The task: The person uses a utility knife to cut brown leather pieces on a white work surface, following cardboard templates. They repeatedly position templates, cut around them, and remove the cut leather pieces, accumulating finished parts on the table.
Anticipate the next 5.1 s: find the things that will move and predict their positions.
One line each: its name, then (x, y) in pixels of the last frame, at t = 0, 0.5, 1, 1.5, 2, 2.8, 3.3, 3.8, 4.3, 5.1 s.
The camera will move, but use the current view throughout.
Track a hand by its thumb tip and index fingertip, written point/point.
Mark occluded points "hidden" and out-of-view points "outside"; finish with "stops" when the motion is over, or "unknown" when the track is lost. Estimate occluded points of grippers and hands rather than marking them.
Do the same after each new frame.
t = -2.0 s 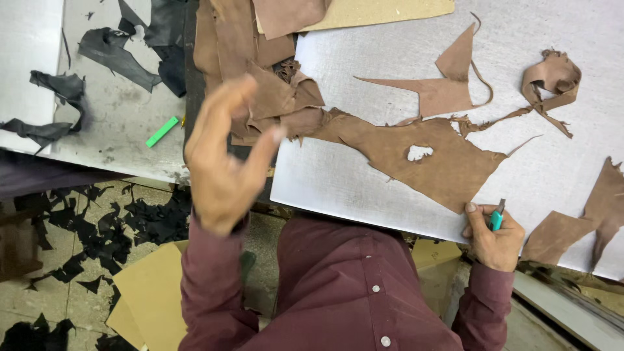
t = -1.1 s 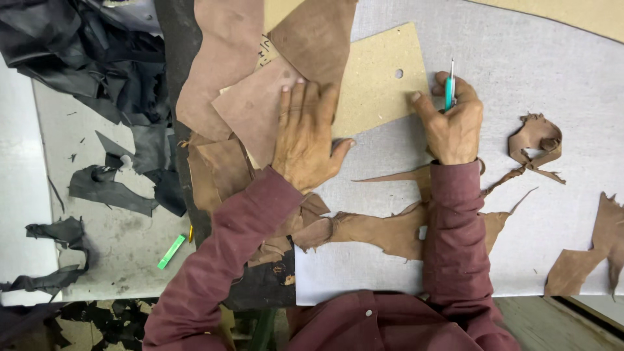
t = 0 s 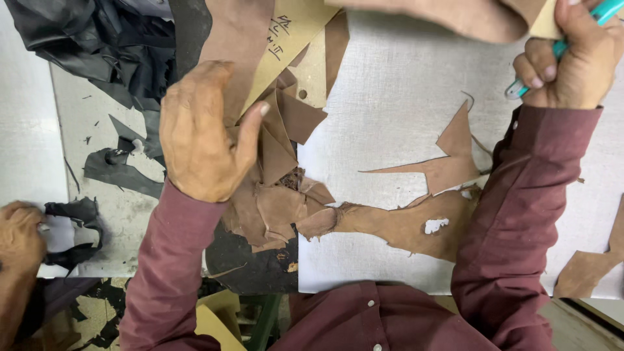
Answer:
teal utility knife: (563, 46) (376, 150) (297, 248) (349, 189) (326, 98) (343, 61) (251, 1) (329, 76) (398, 144) (452, 314)
large cardboard template with leather panels: (458, 15) (445, 23) (445, 23) (445, 23) (445, 23) (445, 23) (445, 23) (445, 23) (445, 23) hidden
small rounded cardboard template with hole: hidden hidden hidden hidden hidden (247, 50) (277, 99) (306, 147) (331, 189) (403, 314)
tapered cardboard template with writing: (288, 39) (288, 39) (288, 39) (288, 39) (297, 34) (212, 17) (225, 60) (272, 78) (270, 103) (270, 103)
pinkish-brown leather panel: (234, 39) (234, 39) (234, 39) (234, 39) (228, 41) (187, 11) (191, 77) (214, 96) (218, 143) (218, 143)
bunch of brown leather strips: (268, 175) (261, 165) (238, 171) (273, 205) (276, 214) stops
rounded brown leather piece: hidden hidden hidden hidden hidden (273, 33) (256, 39) (309, 118) (355, 188) (327, 116)
left hand: (261, 107)/(225, 68) (251, 171)/(221, 142) (213, 189)/(189, 169) (249, 224)/(246, 200) (277, 94)/(250, 47) (197, 58)/(185, 34) (212, 141)/(199, 121) (255, 146)/(244, 123) (320, 172)/(322, 155) (391, 306)/(394, 287)
right hand: (562, 9)/(555, 23) (356, 155)/(361, 134) (288, 254)/(283, 233) (328, 192)/(329, 177) (316, 116)/(322, 86) (327, 63)/(330, 41) (247, 27)/outside unknown

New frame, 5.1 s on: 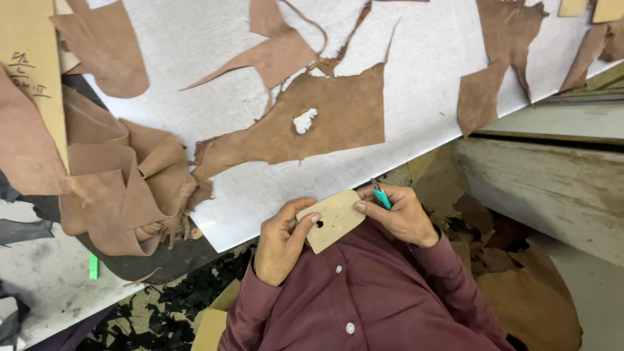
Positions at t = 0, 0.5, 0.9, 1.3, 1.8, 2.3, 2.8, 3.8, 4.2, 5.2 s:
teal utility knife: (381, 197) (400, 121) (387, 145) (391, 147) (394, 148) (397, 147) (393, 127) (432, 95) hidden hidden
small rounded cardboard template with hole: (331, 219) (356, 114) (355, 123) (353, 123) (356, 124) (358, 123) (360, 122) (367, 122) stops
left hand: (314, 217)/(314, 200) (323, 140)/(311, 119) (326, 152)/(321, 136) (326, 153)/(321, 144) (323, 155)/(322, 147) (326, 154)/(324, 147) (323, 153)/(321, 142) (332, 157)/(325, 143) (364, 149)/(361, 119) (357, 150)/(359, 120)
right hand: (360, 204)/(355, 197) (382, 122)/(383, 110) (380, 147)/(376, 124) (379, 149)/(375, 130) (381, 148)/(376, 133) (385, 148)/(381, 131) (384, 130)/(382, 107) (429, 108)/(424, 89) (375, 109)/(367, 95) (409, 125)/(386, 107)

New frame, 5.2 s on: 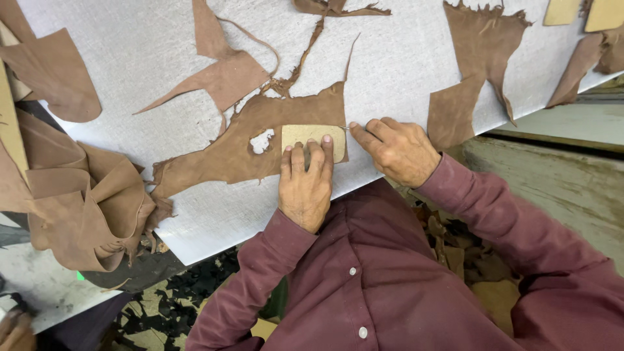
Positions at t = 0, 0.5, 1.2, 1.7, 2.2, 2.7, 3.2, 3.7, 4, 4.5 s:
teal utility knife: hidden hidden hidden hidden (352, 174) (363, 199) (372, 220) (367, 134) (444, 123) (264, 192)
small rounded cardboard template with hole: (313, 139) (313, 139) (313, 139) (313, 139) (313, 139) (313, 139) (314, 159) (261, 194) (257, 195) (208, 208)
rounded brown leather piece: hidden hidden hidden hidden hidden hidden hidden (324, 130) (415, 94) (176, 116)
left hand: (323, 167)/(325, 136) (315, 161)/(323, 135) (342, 126)/(348, 119) (338, 133)/(350, 127) (317, 145)/(331, 136) (320, 151)/(330, 136) (326, 162)/(338, 144) (297, 173)/(282, 120) (293, 176)/(263, 118) (164, 115)/(155, 95)
right hand: (379, 142)/(354, 123) (348, 185)/(349, 168) (278, 162)/(281, 156) (282, 185)/(284, 174) (347, 175)/(356, 163) (334, 172)/(344, 161) (372, 198)/(381, 188) (345, 136)/(357, 134) (406, 105)/(417, 112) (251, 189)/(246, 171)

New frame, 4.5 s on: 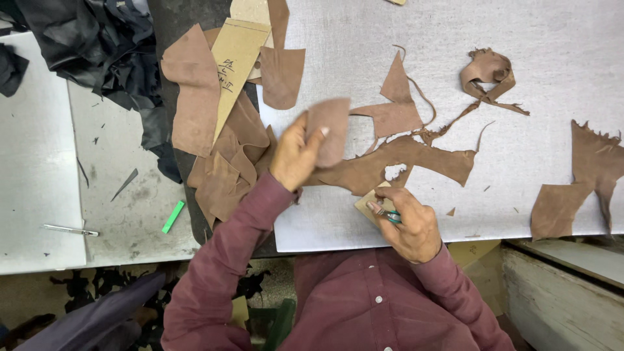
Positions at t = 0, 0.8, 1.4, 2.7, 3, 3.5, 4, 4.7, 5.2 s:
teal utility knife: (388, 214) (390, 197) (391, 196) (404, 222) (490, 214) (453, 166) (566, 173) (481, 183) (551, 183)
ragged brown leather scrap with hole: (375, 166) (375, 166) (375, 166) (375, 166) (375, 166) (383, 169) (462, 173) (450, 183) (476, 185)
small rounded cardboard template with hole: (375, 203) (372, 205) (374, 208) (379, 209) (441, 199) (554, 130) stops
rounded brown leather piece: (282, 77) (289, 90) (275, 75) hidden hidden hidden hidden outside outside
rounded brown leather piece: (329, 132) (281, 76) (270, 53) hidden hidden hidden hidden outside outside
left hand: (323, 128)/(320, 112) (279, 91)/(253, 80) (270, 58)/(252, 43) (422, 341)/(414, 315) (437, 260)/(440, 248) (324, 194)/(311, 175) (363, 185)/(345, 164) (390, 201)/(382, 202) (382, 209)/(396, 183)
right hand: (374, 208)/(382, 192) (378, 192)/(385, 177) (378, 191)/(385, 176) (390, 228)/(407, 210) (467, 207)/(474, 204) (442, 173)/(457, 157) (545, 171)/(568, 165) (467, 184)/(470, 181) (525, 174)/(525, 164)

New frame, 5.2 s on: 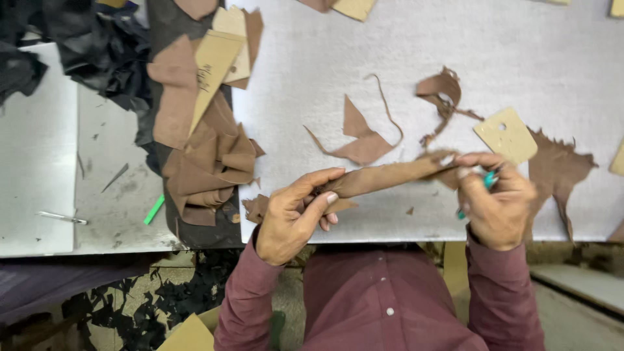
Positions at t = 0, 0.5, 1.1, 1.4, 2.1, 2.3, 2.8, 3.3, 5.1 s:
teal utility knife: (487, 181) outside (443, 217) (451, 203) (485, 152) (439, 237) (515, 246) (493, 206) hidden
ragged brown leather scrap with hole: (400, 174) (530, 258) (370, 138) (376, 139) (377, 139) (371, 141) (366, 137) (390, 205) (436, 214)
forked brown leather scrap with frayed edge: (556, 175) (556, 175) (556, 175) (556, 175) (556, 175) (556, 175) (535, 191) (424, 234) hidden
left hand: (328, 200)/(340, 175) (388, 261)/(430, 257) (305, 171)/(292, 139) (358, 181)/(350, 154) (374, 204)/(371, 196) (347, 191)/(342, 182) (348, 162)/(337, 124) (390, 208)/(387, 191) (435, 248)/(437, 240)
right hand: (465, 173)/(464, 163) outside (433, 206)/(438, 186) (438, 191)/(449, 171) (473, 145)/(489, 124) (438, 229)/(447, 212) (504, 234)/(516, 239) (475, 191)/(490, 177) unknown

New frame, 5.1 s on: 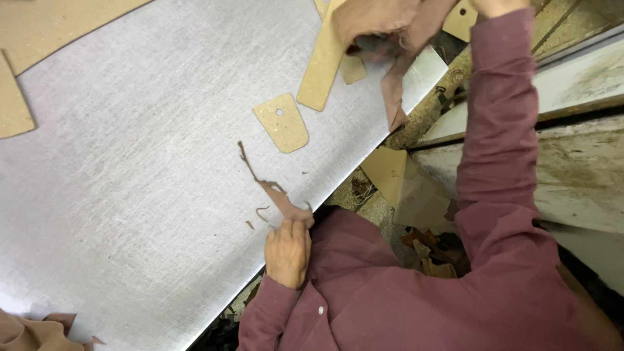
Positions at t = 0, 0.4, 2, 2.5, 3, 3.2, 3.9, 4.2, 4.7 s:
teal utility knife: hidden hidden (218, 282) (255, 159) (303, 229) (307, 226) (315, 155) (288, 157) (280, 155)
long curved brown leather offcut: hidden hidden (138, 275) (133, 221) (156, 211) (149, 214) (184, 216) (170, 226) (166, 229)
left hand: (305, 231)/(301, 224) (295, 255)/(267, 227) unknown

